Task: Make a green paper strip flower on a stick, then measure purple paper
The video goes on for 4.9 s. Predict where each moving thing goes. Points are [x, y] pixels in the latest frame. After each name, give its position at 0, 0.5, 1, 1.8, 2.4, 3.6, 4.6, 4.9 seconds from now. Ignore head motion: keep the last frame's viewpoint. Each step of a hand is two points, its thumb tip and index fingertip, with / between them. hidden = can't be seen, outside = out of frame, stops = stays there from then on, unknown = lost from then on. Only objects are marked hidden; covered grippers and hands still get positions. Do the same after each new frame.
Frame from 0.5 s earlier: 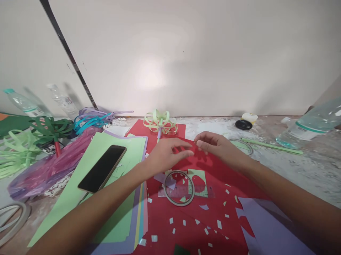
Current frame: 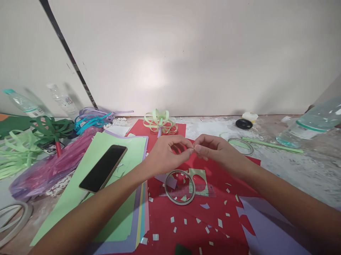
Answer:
light green paper strip flower on a stick: [160, 124] [160, 124] [160, 124] [181, 123] [195, 135] [198, 157] [204, 171] [204, 172]
small piece of tape: [193, 149] [194, 149] [193, 151] [189, 123] [186, 104] [186, 117] [195, 106] [203, 103]
left hand: [193, 151]/[194, 153] [188, 150]/[191, 151] [187, 150]/[189, 155] [158, 149]/[156, 153] [165, 111]/[164, 117] [134, 81]/[135, 83] [191, 113]/[190, 104] [193, 120]/[194, 111]
right hand: [194, 146]/[197, 152] [201, 142]/[197, 151] [195, 146]/[197, 156] [175, 141]/[175, 141] [189, 120]/[194, 111] [185, 132]/[190, 123] [186, 121]/[201, 110] [194, 113]/[211, 105]

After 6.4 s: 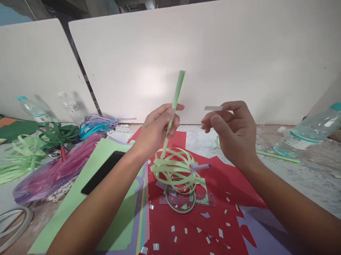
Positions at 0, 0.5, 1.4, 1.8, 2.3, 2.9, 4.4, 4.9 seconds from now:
light green paper strip flower on a stick: [173, 164] [170, 167] [169, 167] [167, 168] [168, 167] [165, 171] [170, 169] [169, 169]
small piece of tape: [213, 108] [197, 127] hidden hidden hidden hidden hidden hidden
left hand: [176, 107]/[183, 108] [186, 127]/[187, 133] [190, 136]/[181, 147] [188, 136]/[180, 149] [188, 144]/[180, 154] [183, 142]/[176, 148] [178, 140]/[176, 146] [176, 141]/[175, 146]
right hand: [213, 116]/[222, 114] [205, 129]/[207, 130] [204, 139]/[202, 139] [203, 140]/[202, 140] [200, 139]/[198, 140] [205, 136]/[204, 137] [193, 131]/[196, 139] [193, 130]/[196, 139]

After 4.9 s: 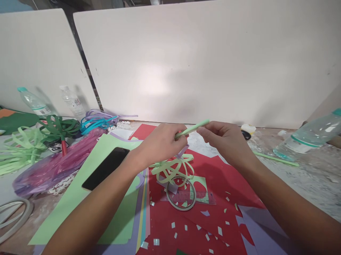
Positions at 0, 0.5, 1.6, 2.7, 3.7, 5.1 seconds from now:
small piece of tape: hidden hidden [191, 132] [208, 124] [204, 135] [203, 127]
left hand: [180, 139]/[179, 144] [178, 140]/[175, 146] [189, 136]/[182, 142] [193, 122]/[183, 137] [194, 136]/[186, 144] [196, 133]/[184, 142]
right hand: [198, 129]/[200, 138] [195, 135]/[191, 137] [194, 136]/[194, 132] [209, 125]/[210, 131] [210, 145]/[205, 140] [205, 129]/[203, 134]

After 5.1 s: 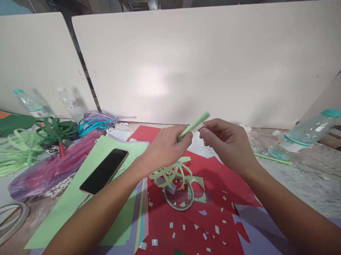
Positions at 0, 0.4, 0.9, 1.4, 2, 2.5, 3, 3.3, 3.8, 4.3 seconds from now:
left hand: [192, 134]/[181, 143] [191, 135]/[183, 144] [189, 134]/[181, 143] [191, 134]/[181, 143] [185, 136]/[178, 143] [192, 138]/[179, 146] [196, 139]/[180, 147] [192, 137]/[193, 143] [195, 134]/[197, 140] [185, 133]/[188, 138]
right hand: [201, 130]/[199, 134] [200, 128]/[201, 137] [200, 127]/[197, 133] [200, 127]/[197, 132] [199, 133]/[197, 138] [199, 131]/[199, 133] [202, 131]/[201, 138] [198, 134]/[197, 138] [207, 132]/[203, 140] [202, 133]/[200, 137]

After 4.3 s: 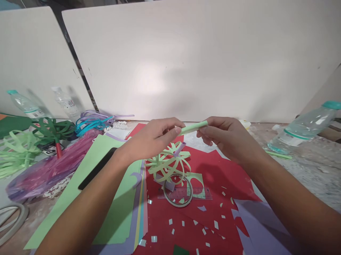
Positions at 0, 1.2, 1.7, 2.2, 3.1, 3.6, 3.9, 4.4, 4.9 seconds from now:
light green paper strip flower on a stick: [169, 161] [173, 166] [168, 172] [171, 168] [169, 170] [172, 172] [170, 174] [170, 172] [172, 167]
left hand: [181, 129]/[185, 134] [194, 130]/[196, 128] [193, 130]/[197, 128] [194, 131]/[197, 130] [196, 133]/[196, 130] [194, 134]/[198, 130] [193, 135]/[201, 130] [195, 136]/[196, 128] [194, 130]/[190, 124]
right hand: [199, 129]/[198, 133] [197, 131]/[195, 137] [197, 130]/[195, 136] [197, 131]/[195, 138] [197, 131]/[196, 139] [195, 133]/[197, 141] [197, 133]/[195, 138] [196, 132]/[197, 137] [197, 132]/[195, 133]

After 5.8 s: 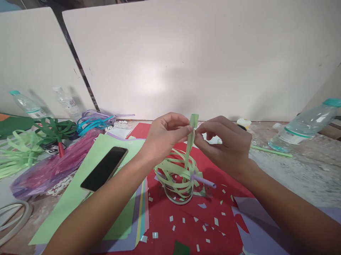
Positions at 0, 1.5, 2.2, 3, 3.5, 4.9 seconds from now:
light green paper strip flower on a stick: [179, 170] [187, 169] [191, 175] [195, 182] [199, 186] [196, 188]
left hand: [194, 128]/[190, 124] [182, 119]/[178, 107] [189, 124]/[189, 108] [198, 132]/[204, 118] [185, 117]/[180, 107] [174, 109]/[175, 106]
right hand: [199, 134]/[197, 138] [195, 130]/[191, 136] [190, 128]/[186, 139] [193, 122]/[195, 145] [188, 141]/[179, 139] [186, 142]/[177, 152]

